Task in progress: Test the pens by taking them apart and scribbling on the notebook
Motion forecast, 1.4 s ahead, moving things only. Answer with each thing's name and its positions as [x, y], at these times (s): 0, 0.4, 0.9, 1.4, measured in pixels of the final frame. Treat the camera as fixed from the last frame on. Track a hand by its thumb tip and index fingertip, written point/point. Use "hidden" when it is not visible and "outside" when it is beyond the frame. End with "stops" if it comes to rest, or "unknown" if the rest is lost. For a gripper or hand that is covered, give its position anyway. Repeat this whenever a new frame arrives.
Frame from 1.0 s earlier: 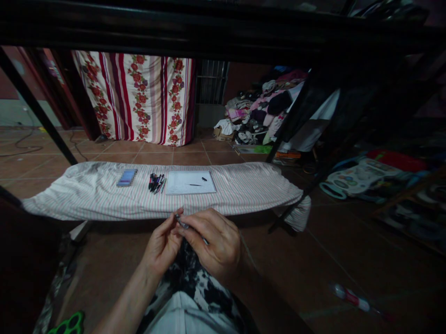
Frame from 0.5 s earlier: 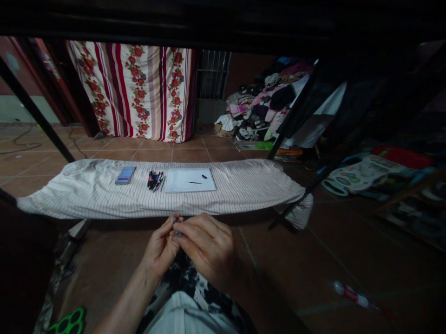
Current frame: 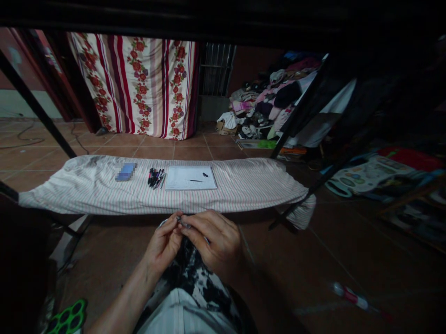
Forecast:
pen barrel: [183, 223] [191, 215] [191, 212] [186, 216]
right hand: [187, 229]/[181, 223] [204, 211]/[198, 206] [204, 204]/[200, 200] [189, 209]/[185, 207]

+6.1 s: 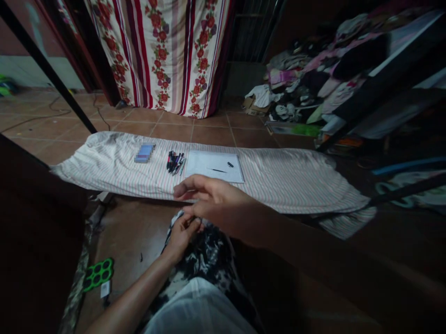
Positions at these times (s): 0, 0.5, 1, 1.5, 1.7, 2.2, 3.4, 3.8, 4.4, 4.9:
pen barrel: hidden [201, 208] [200, 197] [201, 199] [201, 199] [199, 202] [201, 211] [201, 211] [206, 207] [206, 205]
thin ink refill: [219, 171] [219, 171] [219, 171] [218, 169] [221, 166] hidden [221, 176] [222, 176] [217, 187] hidden
left hand: [203, 216]/[204, 217] [208, 208]/[210, 209] [205, 199]/[207, 200] [205, 201]/[207, 202] [206, 201]/[208, 203] [205, 206]/[206, 206] [209, 213]/[210, 210] [210, 213]/[211, 210] [213, 212]/[213, 208] [213, 210]/[213, 206]
right hand: [191, 212]/[175, 199] [224, 173]/[222, 173] [228, 171]/[224, 169] [223, 170]/[221, 171] [225, 170]/[222, 169] [224, 161]/[220, 162] [223, 172]/[217, 175] [222, 174]/[216, 178] [218, 185]/[211, 184] [220, 187]/[215, 182]

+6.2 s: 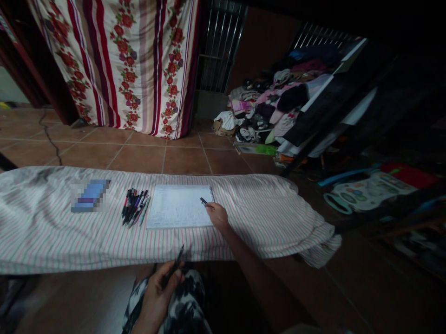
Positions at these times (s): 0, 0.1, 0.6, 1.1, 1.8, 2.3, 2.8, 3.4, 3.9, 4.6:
pen barrel: [176, 263] [176, 262] [176, 261] [174, 261] [170, 274] [167, 277] [170, 269] [169, 268] [170, 266] [164, 304]
black pen grip sleeve: [203, 200] [203, 200] [203, 200] [203, 200] [203, 200] [203, 200] [203, 200] [200, 202] [203, 199] [199, 259]
small pen tip cone: [203, 203] [203, 203] hidden hidden hidden [198, 210] stops
left hand: [182, 271]/[183, 263] [183, 270]/[184, 262] [182, 266]/[184, 262] [182, 264]/[183, 261] [176, 283]/[178, 273] [173, 287]/[175, 276] [175, 278]/[176, 271] [173, 278]/[176, 270] [175, 276]/[178, 269] [173, 319]/[176, 299]
right hand: [209, 208]/[204, 207] [208, 207]/[204, 205] [204, 205]/[204, 203] [201, 204]/[201, 204] [213, 216]/[214, 216] [199, 213]/[197, 211] [200, 214]/[197, 210] [203, 205]/[202, 203] [204, 202]/[201, 202] [206, 263]/[205, 249]

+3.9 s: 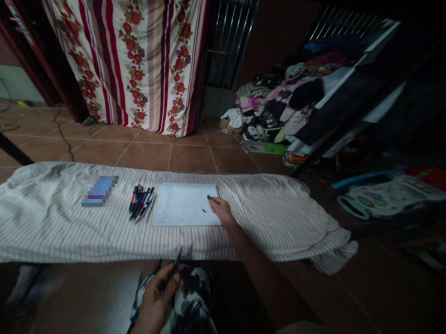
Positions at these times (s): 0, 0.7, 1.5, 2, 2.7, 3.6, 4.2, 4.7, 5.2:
pen barrel: [176, 264] [169, 302] outside outside outside outside outside outside outside
black pen grip sleeve: [209, 198] [205, 255] outside outside outside outside [185, 333] [183, 328] [183, 319]
left hand: [181, 275]/[183, 267] [178, 319]/[182, 298] outside outside outside outside outside/[189, 331] outside outside
right hand: [209, 201]/[207, 201] [213, 265]/[212, 251] outside outside outside outside outside outside/[173, 333] outside/[175, 318]

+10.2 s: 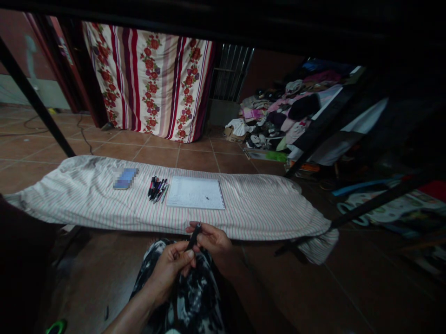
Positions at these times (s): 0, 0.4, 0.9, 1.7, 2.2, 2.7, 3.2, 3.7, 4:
left hand: [196, 250]/[199, 254] [196, 250]/[196, 260] [196, 250]/[196, 257] [197, 250]/[197, 256] [197, 251]/[197, 260] [196, 251]/[194, 263] [196, 252]/[196, 262] [195, 250]/[201, 257] [194, 250]/[200, 255]

